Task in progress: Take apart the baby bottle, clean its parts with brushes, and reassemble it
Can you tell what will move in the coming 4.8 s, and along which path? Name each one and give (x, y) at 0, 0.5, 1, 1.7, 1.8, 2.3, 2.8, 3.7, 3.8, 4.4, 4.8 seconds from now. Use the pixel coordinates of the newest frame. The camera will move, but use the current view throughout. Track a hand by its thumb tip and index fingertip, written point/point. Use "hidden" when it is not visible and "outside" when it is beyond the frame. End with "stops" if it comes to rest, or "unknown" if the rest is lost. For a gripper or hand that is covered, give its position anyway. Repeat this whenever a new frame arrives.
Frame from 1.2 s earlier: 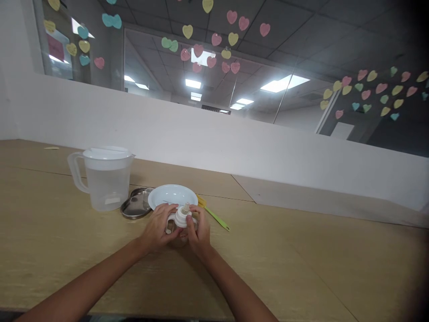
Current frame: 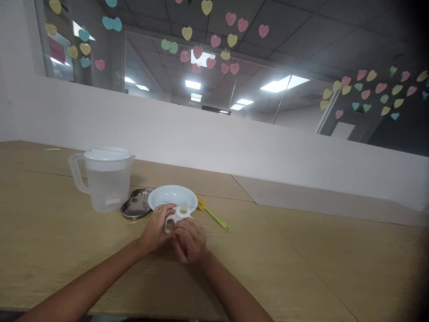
left hand: (177, 227)/(178, 211) (180, 227)/(181, 210) (176, 226)/(180, 212) (179, 228)/(179, 211) (178, 226)/(179, 211) (177, 225)/(179, 210) (179, 225)/(175, 202) (181, 225)/(175, 201) (177, 222)/(170, 195) (146, 200)/(151, 191) (147, 200)/(151, 192)
right hand: (176, 238)/(171, 236) (182, 233)/(176, 231) (176, 240)/(168, 235) (181, 235)/(173, 230) (187, 227)/(182, 223) (185, 215)/(191, 206) (184, 217)/(190, 205) (182, 216)/(188, 206) stops

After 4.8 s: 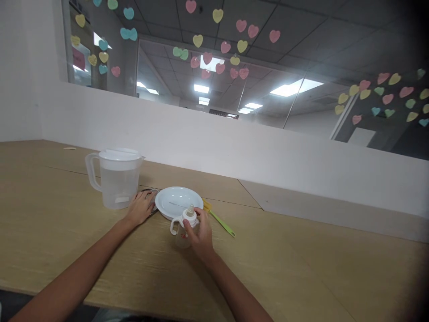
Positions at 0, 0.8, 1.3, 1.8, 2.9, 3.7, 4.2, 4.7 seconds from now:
clear domed bottle cap: hidden hidden (150, 199) (150, 199) (193, 214) (192, 211) stops
left hand: (154, 201)/(158, 193) (153, 201)/(155, 196) (153, 202)/(157, 196) (152, 202)/(153, 197) (179, 228)/(180, 208) (180, 224)/(184, 205) (181, 222)/(182, 200) (183, 223)/(184, 203)

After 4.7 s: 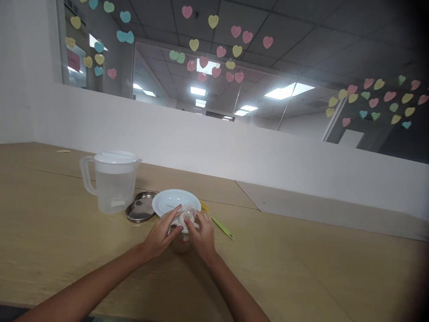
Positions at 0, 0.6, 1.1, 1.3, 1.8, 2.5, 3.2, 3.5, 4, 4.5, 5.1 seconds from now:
left hand: (180, 227)/(182, 206) (180, 226)/(183, 211) (181, 226)/(183, 212) (181, 226)/(183, 212) (181, 226)/(183, 213) (181, 228)/(183, 213) (186, 236)/(186, 217) (186, 236)/(186, 216) (184, 232)/(186, 218) (186, 235)/(185, 221) (187, 235)/(185, 222)

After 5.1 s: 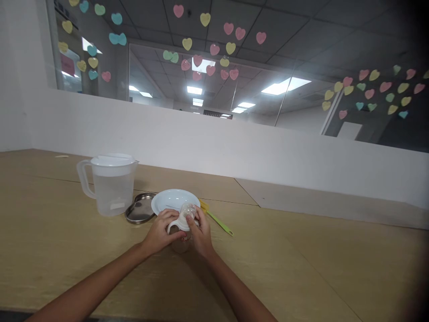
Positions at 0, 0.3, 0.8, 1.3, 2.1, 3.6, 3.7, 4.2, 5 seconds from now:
clear domed bottle cap: (189, 211) (189, 211) (190, 214) (206, 204) (190, 206) (171, 205) stops
right hand: (188, 215)/(188, 207) (188, 215)/(188, 206) (188, 220)/(194, 205) (201, 207)/(210, 196) (195, 212)/(200, 200) (193, 209)/(186, 207) (193, 208)/(187, 206) (180, 224)/(184, 216) (187, 223)/(186, 210)

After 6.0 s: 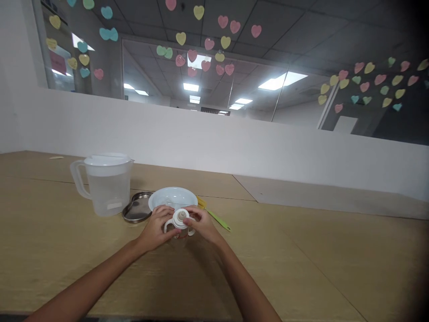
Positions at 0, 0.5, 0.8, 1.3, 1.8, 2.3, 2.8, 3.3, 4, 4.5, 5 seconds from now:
white bottle screw ring: (181, 217) (192, 205) (184, 215) (205, 199) (205, 197) (202, 200) (198, 203) (197, 197) (182, 200) (173, 198) (166, 192)
clear bottle nipple with straw: (182, 216) (194, 205) (186, 215) (213, 203) (211, 200) (206, 196) (201, 198) (201, 194) (185, 196) (174, 195) (168, 184)
left hand: (180, 230)/(180, 218) (180, 230)/(180, 218) (181, 230)/(181, 219) (180, 230)/(180, 217) (181, 229)/(180, 216) (181, 229)/(180, 216) (181, 230)/(181, 216) (181, 230)/(181, 216) (182, 231)/(182, 214) (183, 229)/(182, 214) (165, 207)/(160, 191)
right hand: (182, 218)/(181, 211) (191, 211)/(189, 198) (184, 221)/(182, 207) (206, 207)/(201, 194) (210, 204)/(207, 192) (202, 198)/(199, 197) (199, 200)/(196, 200) (198, 197)/(195, 193) (183, 197)/(181, 203) (170, 193)/(174, 201) (165, 188)/(164, 195)

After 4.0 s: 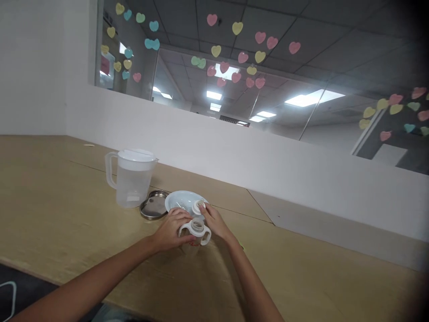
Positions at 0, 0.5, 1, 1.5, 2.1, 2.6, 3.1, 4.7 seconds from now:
white bottle screw ring: (198, 207) (189, 204) (188, 198) (178, 207) (177, 209) (178, 206) (177, 201) hidden
clear bottle nipple with straw: (202, 204) (191, 201) (190, 191) (180, 201) (179, 205) (180, 203) (189, 190) hidden
left hand: (196, 240)/(197, 223) (197, 239)/(196, 223) (182, 212)/(179, 194) (183, 214)/(181, 196) (181, 212)/(181, 198) (180, 211)/(180, 197) (178, 206)/(177, 194) (169, 197)/(169, 191)
right hand: (200, 206)/(197, 211) (187, 198)/(189, 207) (188, 194)/(185, 200) (178, 199)/(175, 206) (179, 205)/(181, 206) (184, 200)/(185, 210) (189, 190)/(181, 192) (190, 213)/(187, 214)

